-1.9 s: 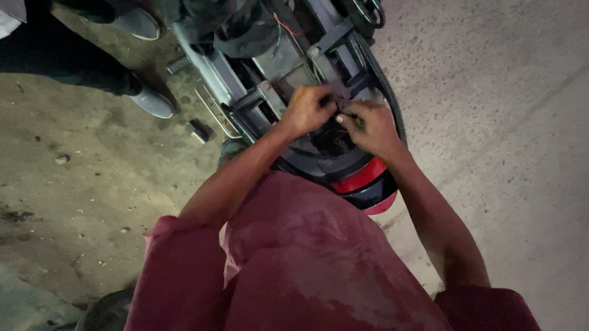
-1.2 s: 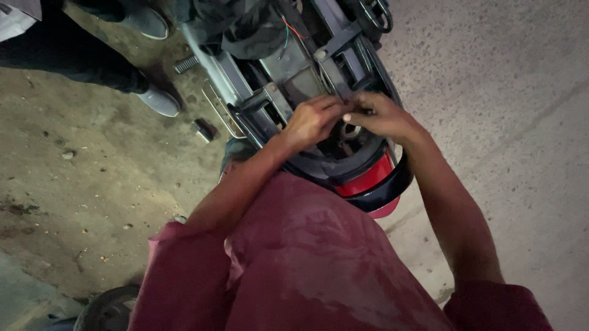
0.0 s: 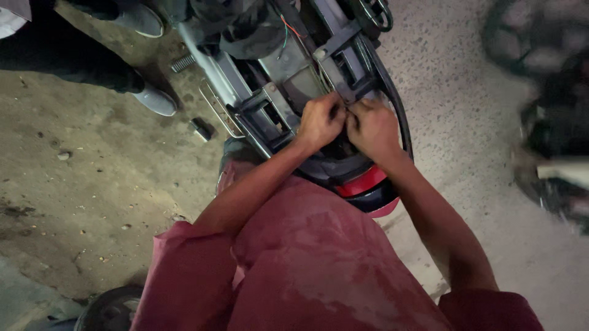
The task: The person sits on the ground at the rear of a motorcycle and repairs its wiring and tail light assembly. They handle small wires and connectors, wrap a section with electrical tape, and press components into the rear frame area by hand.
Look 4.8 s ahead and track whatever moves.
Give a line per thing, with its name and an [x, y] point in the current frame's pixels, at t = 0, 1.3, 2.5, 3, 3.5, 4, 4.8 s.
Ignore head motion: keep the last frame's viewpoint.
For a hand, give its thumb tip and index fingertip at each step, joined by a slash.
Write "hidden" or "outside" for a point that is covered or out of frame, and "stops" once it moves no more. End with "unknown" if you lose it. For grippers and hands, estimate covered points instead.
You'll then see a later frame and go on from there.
black electrical tape roll: hidden hidden hidden [408, 72] [369, 69] [338, 66] [339, 69]
thin tail light wires: [346, 109] [353, 116] [362, 120] [353, 122] [336, 118] [347, 116] [352, 117]
left hand: [342, 111]/[339, 106] [347, 121]/[348, 112] [353, 122]/[350, 116] [349, 119]/[347, 115] [331, 109]/[339, 111] [343, 113]/[341, 111] [347, 117]/[347, 116]
right hand: [351, 116]/[351, 109] [357, 120]/[356, 118] [365, 121]/[364, 123] [390, 69]/[387, 57] [332, 64]/[335, 57] [337, 65]/[330, 59] [362, 117]/[355, 109]

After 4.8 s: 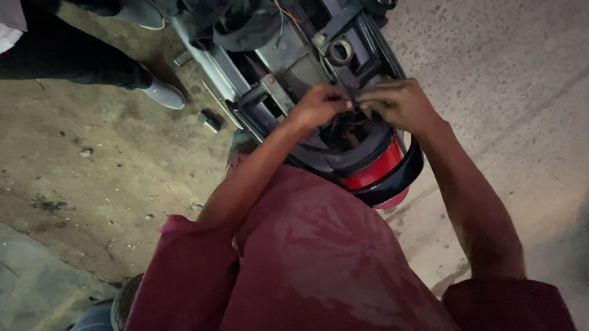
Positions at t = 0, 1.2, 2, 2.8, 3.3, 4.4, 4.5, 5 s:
thin tail light wires: [355, 104] [351, 98] [341, 102] [345, 112] [352, 112] [352, 107] stops
left hand: [351, 105]/[351, 103] [350, 99]/[350, 96] [332, 102]/[336, 95] [337, 107]/[342, 98] [343, 120]/[347, 112] [336, 115]/[348, 101] [333, 114]/[347, 99] [340, 109]/[346, 99]
right hand: [367, 103]/[358, 96] [365, 101]/[357, 94] [349, 120]/[343, 104] [355, 122]/[354, 113] [357, 120]/[358, 107] [359, 113]/[356, 105] stops

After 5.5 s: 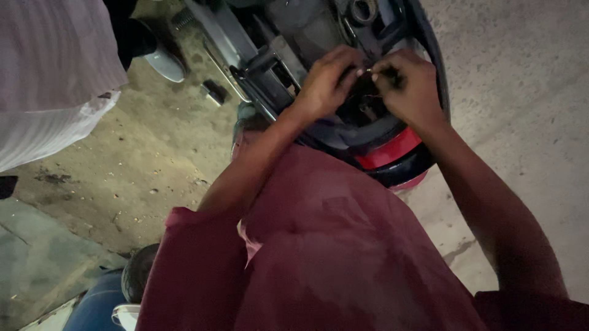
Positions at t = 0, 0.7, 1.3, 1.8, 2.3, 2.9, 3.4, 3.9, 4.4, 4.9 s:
left hand: [358, 71]/[358, 63] [351, 79]/[353, 67] [352, 78]/[354, 65] [353, 79]/[354, 66] [353, 81]/[353, 67] [351, 75]/[355, 56] [359, 81]/[363, 64] [358, 77]/[371, 60] [364, 82]/[363, 67] [349, 83]/[363, 69]

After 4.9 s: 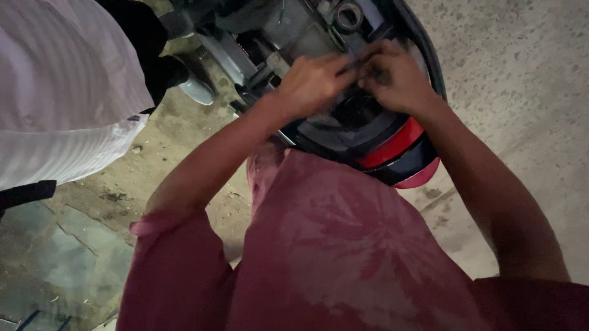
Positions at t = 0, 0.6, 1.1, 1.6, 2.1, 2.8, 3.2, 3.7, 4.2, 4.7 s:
thin tail light wires: [358, 75] [357, 75] [364, 75] [365, 74] [362, 73] [366, 69] [364, 62] [364, 59] [359, 64] [360, 65]
left hand: [339, 87]/[350, 73] [355, 76]/[354, 56] [348, 89]/[359, 74] [360, 74]/[348, 72] [347, 84]/[355, 68] [343, 73]/[355, 53] [362, 46]/[364, 42] [355, 63]/[362, 50] [347, 69]/[355, 56] [348, 67]/[355, 57]
right hand: [358, 81]/[360, 71] [358, 86]/[358, 77] [357, 85]/[362, 75] [363, 81]/[358, 71] [364, 75]/[363, 65] [370, 68]/[370, 66] [370, 65]/[370, 60] [368, 70]/[369, 63] [367, 69]/[365, 64] [367, 72]/[369, 59]

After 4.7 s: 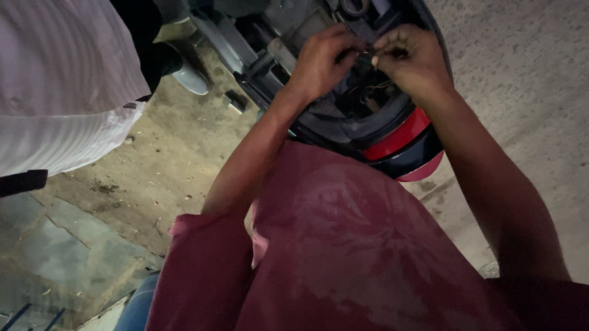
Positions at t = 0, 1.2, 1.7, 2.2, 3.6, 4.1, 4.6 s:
thin tail light wires: [367, 52] [366, 55] [367, 56] [373, 57] [375, 62] [364, 67] [380, 58]
left hand: [354, 55]/[362, 44] [355, 57]/[363, 45] [355, 59]/[363, 47] [360, 64]/[369, 52] [357, 69]/[357, 60] [349, 68]/[350, 61] [365, 69]/[359, 63]
right hand: [373, 60]/[377, 47] [373, 62]/[373, 54] [372, 62]/[376, 49] [376, 62]/[381, 41] [390, 71]/[385, 56] [384, 67]/[389, 44] [392, 71]/[396, 53]

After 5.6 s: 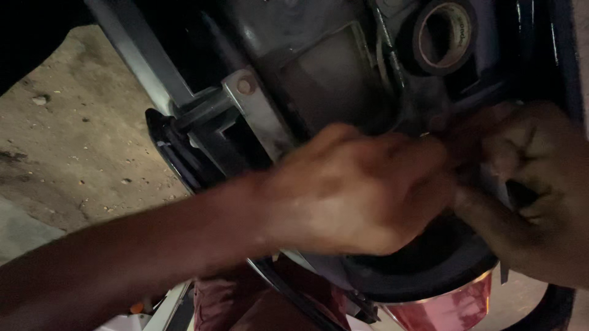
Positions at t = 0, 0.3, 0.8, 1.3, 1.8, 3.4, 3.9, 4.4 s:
thin tail light wires: [456, 179] [420, 192] [443, 182] [426, 191] [444, 184] hidden hidden hidden
left hand: [453, 214]/[447, 173] [408, 199]/[400, 197] [411, 219]/[402, 203] [401, 217]/[408, 188] [403, 211]/[387, 205] outside [349, 147]/[365, 135] [414, 174]/[410, 155]
right hand: [462, 192]/[482, 169] [452, 190]/[481, 163] [457, 194]/[476, 168] [455, 188]/[483, 165] [454, 198]/[483, 178] [396, 59]/[398, 71] [398, 89]/[414, 86] [421, 148]/[441, 129]

